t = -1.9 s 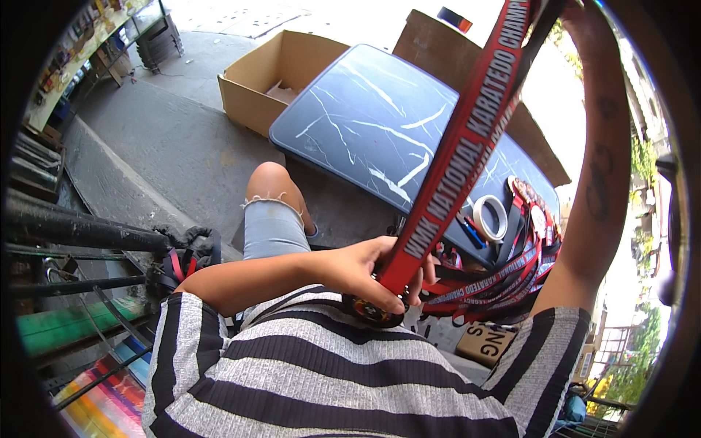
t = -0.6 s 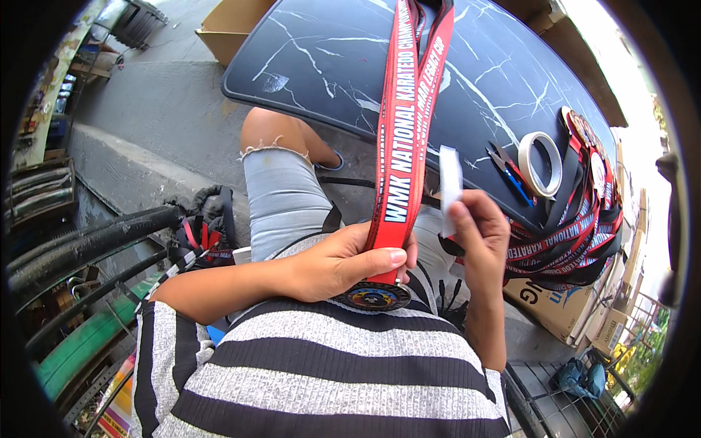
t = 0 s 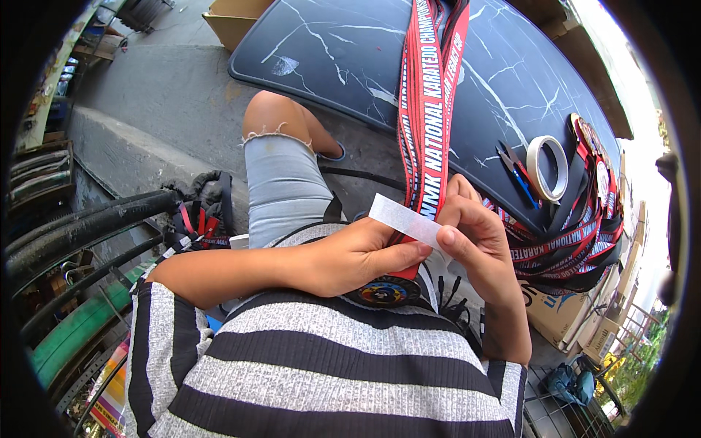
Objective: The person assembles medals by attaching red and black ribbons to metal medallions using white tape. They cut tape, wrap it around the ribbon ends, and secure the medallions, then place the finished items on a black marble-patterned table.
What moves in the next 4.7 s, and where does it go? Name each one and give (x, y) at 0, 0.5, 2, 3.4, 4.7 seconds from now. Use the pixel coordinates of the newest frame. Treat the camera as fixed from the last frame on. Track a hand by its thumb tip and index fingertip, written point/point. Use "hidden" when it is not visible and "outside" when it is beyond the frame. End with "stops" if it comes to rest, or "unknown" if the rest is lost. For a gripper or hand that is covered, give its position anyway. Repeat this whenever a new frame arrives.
bundle of medals with red and black ribbons: (425, 153) (428, 163) (439, 160) (444, 169) (431, 180)
strip of white tape: (406, 221) (411, 226) (420, 238) (417, 249) (419, 268)
left hand: (423, 248)/(430, 249) (429, 251)/(434, 256) (399, 242)/(422, 247) (397, 233)/(392, 236) (395, 261)/(405, 232)
right hand: (431, 240)/(437, 242) (416, 238)/(438, 237) (430, 244)/(420, 211) (423, 256)/(421, 222) (418, 290)/(433, 236)

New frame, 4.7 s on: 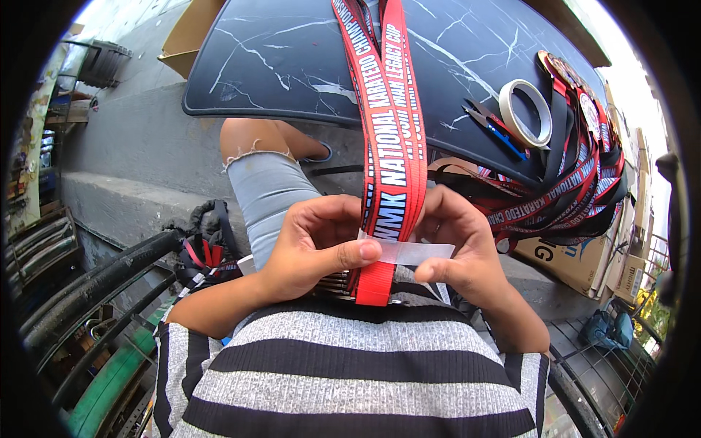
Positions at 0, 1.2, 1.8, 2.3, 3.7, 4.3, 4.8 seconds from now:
bundle of medals with red and black ribbons: (393, 159) (391, 162) (409, 151) (406, 136) (399, 140) (396, 143) (395, 143)
strip of white tape: (403, 253) (377, 260) (399, 265) (409, 259) (404, 260) (403, 260) (385, 255)
left hand: (374, 251)/(382, 219) (363, 242)/(391, 230) (371, 252)/(402, 212) (386, 249)/(393, 202) (388, 261)/(384, 233) (390, 290)/(385, 242) (384, 277)/(405, 214)
right hand: (405, 276)/(412, 216) (392, 234)/(381, 228) (400, 244)/(387, 233) (388, 247)/(390, 233) (404, 278)/(397, 234) (400, 283)/(388, 228) (397, 256)/(385, 215)

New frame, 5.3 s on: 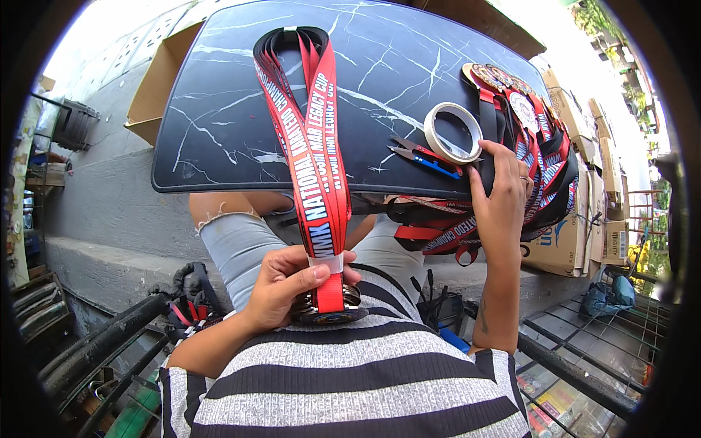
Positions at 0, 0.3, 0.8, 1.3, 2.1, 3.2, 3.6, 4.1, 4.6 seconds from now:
bundle of medals with red and black ribbons: (318, 181) (298, 169) (295, 160) (305, 184) (306, 210) (305, 215) (310, 224) stops
strip of white tape: (326, 264) (306, 244) (308, 262) (311, 293) (306, 335) (306, 341) (314, 350) stops
roll of white tape: (453, 132) (463, 128) (393, 285) (378, 261) (369, 326) (352, 337) (355, 340) (356, 344) (350, 343)
red and blue thread snips: (428, 159) (428, 159) (428, 159) (428, 159) hidden (453, 221) (422, 276) (396, 285) (395, 289)
left hand: (322, 269)/(345, 256) (303, 245)/(326, 251) (343, 287)/(363, 242) (338, 317)/(368, 284) (325, 361)/(348, 359) (327, 366)/(364, 366) (337, 371)/(371, 367) stops
right hand: (480, 170)/(485, 145) (497, 151)/(496, 140) (411, 247)/(391, 242) (472, 133)/(511, 134) (392, 159)/(377, 124) (464, 224)/(449, 224) (435, 267)/(420, 291) (404, 279)/(410, 315) (404, 280)/(404, 312)

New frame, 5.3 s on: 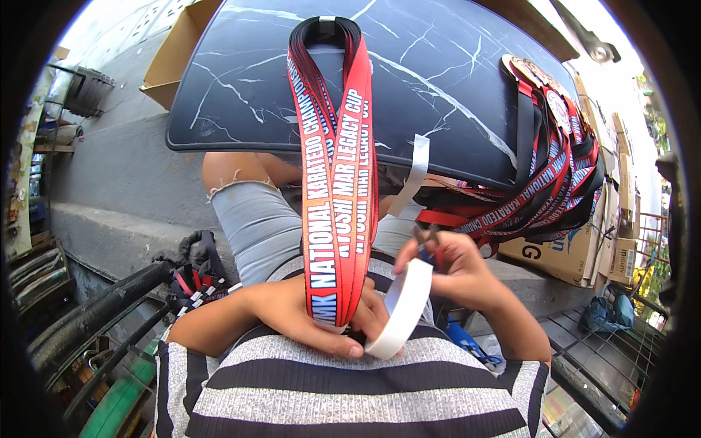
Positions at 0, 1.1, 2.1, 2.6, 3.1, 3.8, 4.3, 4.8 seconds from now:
bundle of medals with red and black ribbons: (340, 192) (336, 183) (349, 184) (349, 181) (349, 184) (354, 184) (349, 183) (338, 190)
strip of white tape: (330, 326) (331, 258) (363, 250) hidden hidden hidden hidden hidden
roll of white tape: (399, 312) (475, 84) stops
red and blue thread snips: (427, 246) (472, 135) stops
strip of white tape: (413, 177) (413, 177) (364, 271) (361, 258) (363, 258) (373, 264) (366, 266) (352, 277)
left hand: (354, 361)/(387, 342) (357, 293)/(371, 265) (372, 318)/(384, 241) (368, 277)/(379, 256) (363, 270)/(382, 260) (352, 248)/(376, 261) (338, 254)/(344, 243) (329, 262)/(344, 233)
right hand: (409, 286)/(398, 255) (459, 182)/(465, 178) (389, 280)/(402, 269) (378, 269)/(400, 259) (382, 267)/(404, 260) (386, 269)/(402, 259) (377, 262)/(381, 243) (360, 258)/(360, 246)

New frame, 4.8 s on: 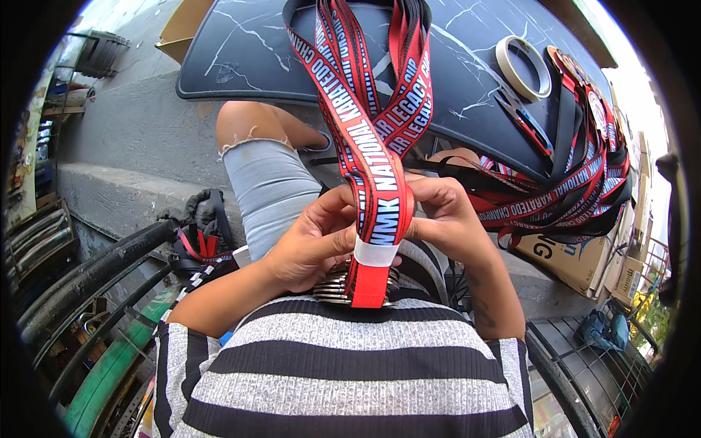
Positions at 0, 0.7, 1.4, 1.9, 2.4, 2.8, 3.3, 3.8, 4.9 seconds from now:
bundle of medals with red and black ribbons: (370, 153) (383, 152) (388, 152) (372, 145) (366, 101) (366, 123) (363, 150) (372, 147) (373, 143)
strip of white tape: (375, 253) (404, 254) (388, 220) (384, 221) (377, 221) (373, 235) (366, 257) (385, 251) (387, 239)
left hand: (354, 233)/(372, 203) (383, 242)/(385, 203) (393, 232)/(398, 192) (397, 235)/(401, 192) (401, 243)/(403, 201) (414, 267)/(417, 241) (397, 280)/(395, 198) (397, 266)/(420, 192) (385, 260)/(395, 190)
right hand: (386, 233)/(387, 219) (387, 235)/(384, 203) (410, 209)/(437, 150) (393, 183)/(401, 170) (350, 213)/(355, 189) (372, 249)/(362, 236) (418, 301)/(389, 278) (446, 299)/(408, 275) (398, 258)/(408, 250)

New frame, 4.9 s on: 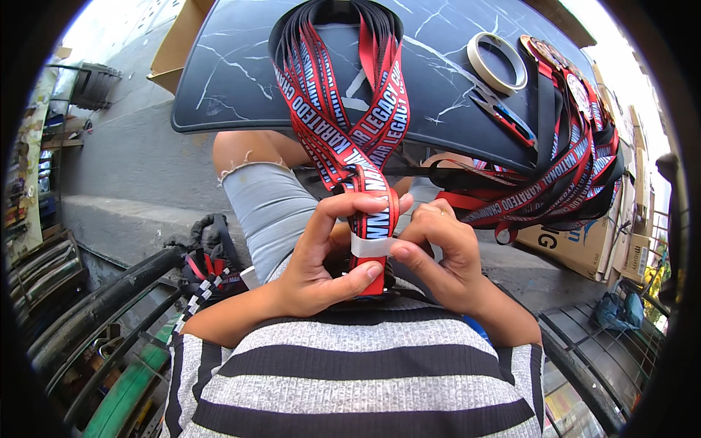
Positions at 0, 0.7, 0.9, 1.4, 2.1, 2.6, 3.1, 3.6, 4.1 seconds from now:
bundle of medals with red and black ribbons: (353, 159) (356, 163) (358, 164) (351, 147) (342, 125) (587, 189) (594, 209) (596, 214) hidden
strip of white tape: (373, 246) (372, 247) (376, 261) (361, 256) (357, 246) hidden hidden hidden hidden
left hand: (376, 267)/(377, 200) (370, 272)/(374, 196) (375, 285)/(390, 212) (365, 279)/(372, 196) (372, 266)/(353, 167) (434, 278)/(493, 208) (512, 291)/(562, 241) (398, 217)/(413, 192) (398, 231)/(409, 205)
right hand: (388, 264)/(396, 255) (385, 248)/(392, 246) (373, 247)/(372, 229) (376, 229)/(366, 195) outside unknown

